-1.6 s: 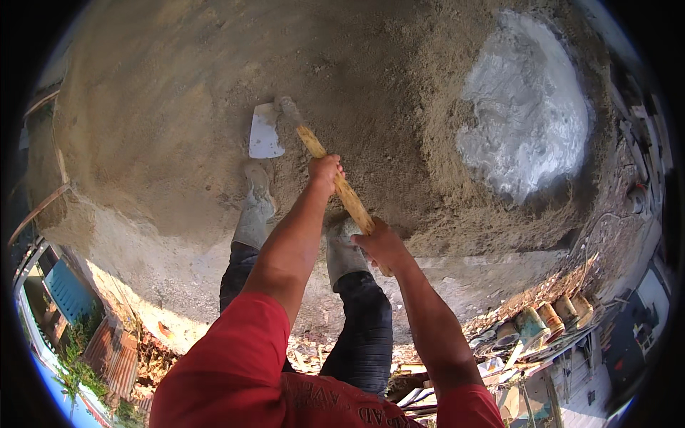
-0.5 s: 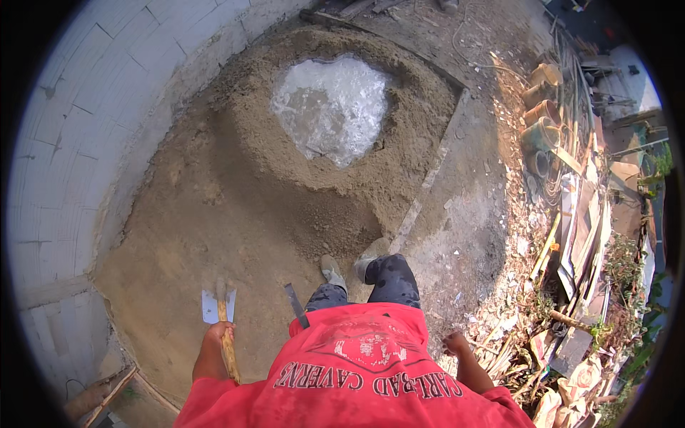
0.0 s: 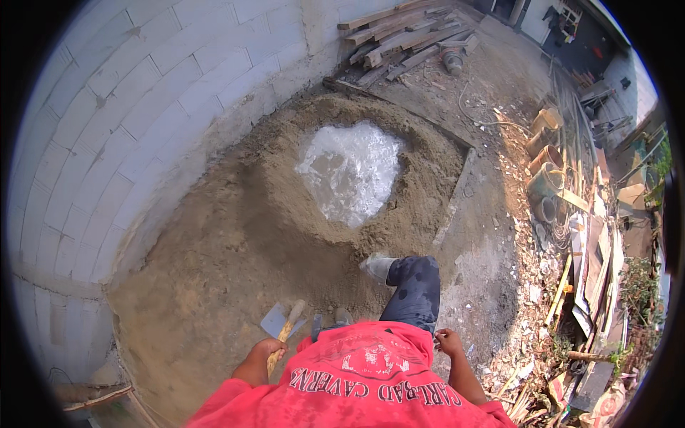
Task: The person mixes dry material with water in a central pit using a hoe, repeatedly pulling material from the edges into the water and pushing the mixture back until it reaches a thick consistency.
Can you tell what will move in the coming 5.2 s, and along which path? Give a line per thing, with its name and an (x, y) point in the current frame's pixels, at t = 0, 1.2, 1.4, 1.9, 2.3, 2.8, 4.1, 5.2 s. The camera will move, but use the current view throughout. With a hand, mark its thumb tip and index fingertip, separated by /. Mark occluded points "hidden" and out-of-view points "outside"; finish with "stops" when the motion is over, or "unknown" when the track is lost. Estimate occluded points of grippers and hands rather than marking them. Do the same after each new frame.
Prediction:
wooden-handled metal hoe: (284, 334) (440, 242) (453, 217) (482, 157) (477, 147) (473, 121) (367, 34) (271, 89)
left hand: (290, 349)/(284, 351) (438, 259)/(434, 263) (453, 231)/(450, 232) (487, 166)/(485, 166) (484, 154)/(485, 153) (476, 122)/(478, 123) (397, 23)/(397, 29) (301, 54)/(305, 58)
right hand: (437, 334)/(437, 335) (541, 278)/(539, 280) (526, 240)/(524, 243) (553, 209)/(552, 212) (533, 151)/(533, 154) (486, 73)/(485, 74) (353, 45)/(355, 47) (281, 89)/(281, 89)

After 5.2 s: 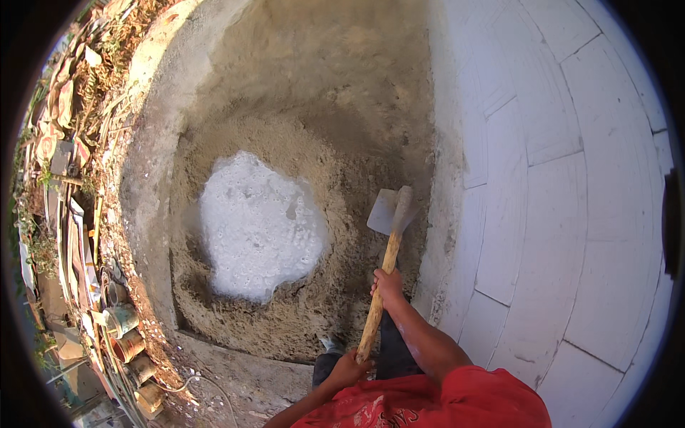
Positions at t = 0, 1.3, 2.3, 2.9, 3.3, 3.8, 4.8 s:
wooden-handled metal hoe: (390, 255) (359, 234) (363, 188) (339, 208) (423, 172) (409, 232) (368, 161)
left hand: (376, 359)/(366, 357) (343, 295)/(337, 296) (361, 228)/(359, 229) (310, 320)/(306, 315) (439, 234)/(435, 231) (416, 286)/(415, 286) (384, 191)/(382, 193)
right hand: (378, 269)/(381, 271) (359, 230)/(372, 227) (360, 186)/(363, 188) (315, 234)/(322, 237) (417, 175)/(423, 180) (406, 238)/(410, 243) (364, 167)/(368, 170)

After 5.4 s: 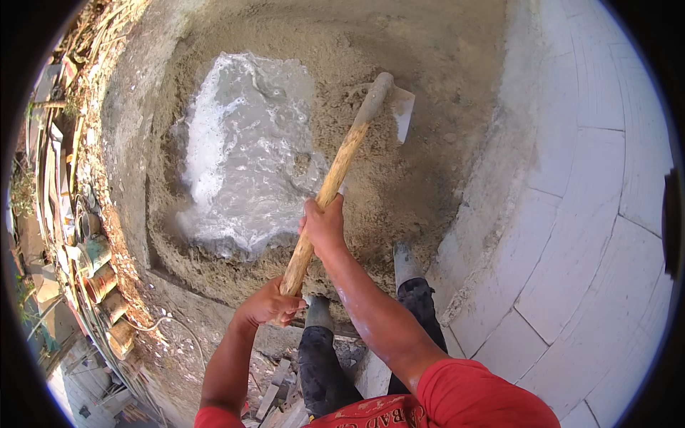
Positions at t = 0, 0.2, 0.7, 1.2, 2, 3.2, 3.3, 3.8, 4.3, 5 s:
wooden-handled metal hoe: (342, 160) (413, 194) (474, 150) (450, 224) (442, 220) (466, 194) (466, 187) (462, 185) (453, 190) (375, 236)
left hand: (306, 308)/(301, 298) (363, 338)/(356, 326) (470, 228)/(464, 219) (451, 302)/(444, 296) (441, 298)/(429, 295) (445, 282)/(437, 273) (456, 272)/(449, 266) (449, 267)/(441, 257) (447, 267)/(442, 260) (317, 339)/(311, 332)
right hand: (308, 203)/(323, 200) (377, 243)/(383, 243) (464, 156)/(466, 162) (438, 231)/(440, 236) (447, 193)/(451, 191) (453, 202)/(454, 206) (454, 196)/(457, 200) (452, 191)/(457, 196) (443, 192)/(444, 197) (348, 239)/(363, 242)

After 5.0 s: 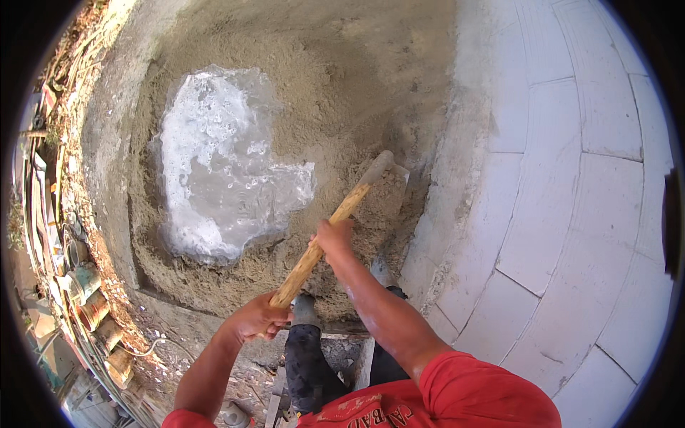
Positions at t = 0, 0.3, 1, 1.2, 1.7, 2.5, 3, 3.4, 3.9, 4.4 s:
wooden-handled metal hoe: (342, 212) (372, 179) (347, 149) (309, 142) (404, 143) (404, 236) (337, 237) (360, 262) (410, 219) (376, 271)
left hand: (293, 317)/(287, 312) (329, 333)/(323, 315) (330, 209)/(324, 207) (265, 202)/(259, 200) (392, 264)/(387, 259) (411, 314)/(407, 312) (305, 296)/(304, 294) (292, 367)/(288, 353) (402, 299)/(398, 292) (367, 344)/(364, 342)
right hand: (319, 222)/(335, 225) (339, 217)/(352, 213) (336, 156)/(336, 158) (299, 141)/(300, 143) (388, 178)/(393, 175) (395, 247)/(398, 253) (339, 214)/(340, 217) (317, 293)/(328, 290) (399, 229)/(401, 234) (365, 275)/(366, 281)

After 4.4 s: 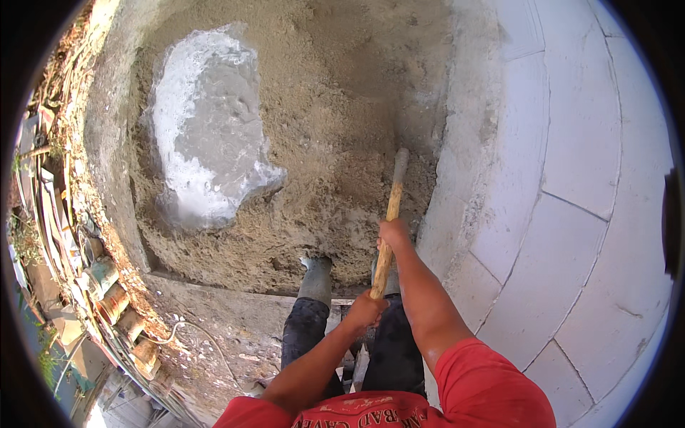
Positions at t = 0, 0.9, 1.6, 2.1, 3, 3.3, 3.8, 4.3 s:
wooden-handled metal hoe: (392, 214) (370, 130) (348, 123) (289, 156) (349, 201) (281, 232) (346, 212) (416, 165)
left hand: (386, 305)/(382, 303) (321, 300)/(316, 290) (326, 211)/(322, 212) (204, 344)/(200, 321) (320, 279)/(321, 275) (227, 317)/(231, 308) (312, 375)/(303, 363) (420, 266)/(414, 259)
right hand: (381, 222)/(383, 230) (332, 178)/(344, 179) (333, 140)/(346, 140) (230, 204)/(252, 202) (348, 201)/(349, 203) (279, 220)/(290, 219) (307, 274)/(321, 264) (405, 175)/(409, 181)

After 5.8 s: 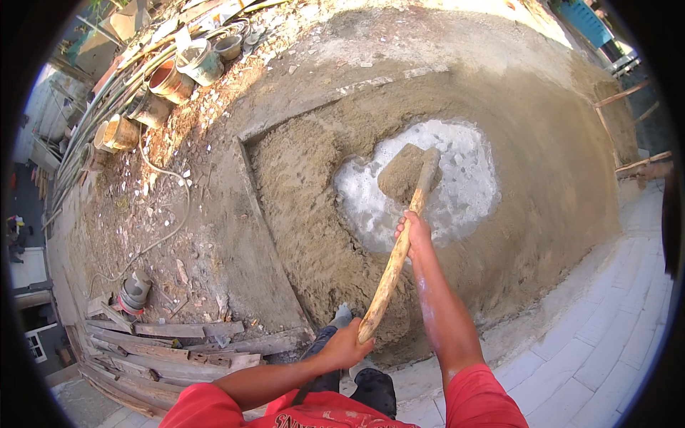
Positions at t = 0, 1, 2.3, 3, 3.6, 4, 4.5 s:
wooden-handled metal hoe: (412, 219) (398, 381) (417, 363) (399, 327) (433, 366) (364, 360) (370, 353)
left hand: (374, 339)/(361, 328) (317, 402)/(316, 389) (375, 391)/(372, 387) (368, 337)/(365, 329) (369, 394)/(367, 387) (328, 391)/(324, 386) (340, 374)/(334, 368)
right hand: (405, 209)/(406, 214) (409, 365)/(407, 367) (412, 357)/(409, 361) (389, 313)/(385, 318) (416, 360)/(415, 363) (356, 354)/(356, 357) (360, 338)/(357, 339)

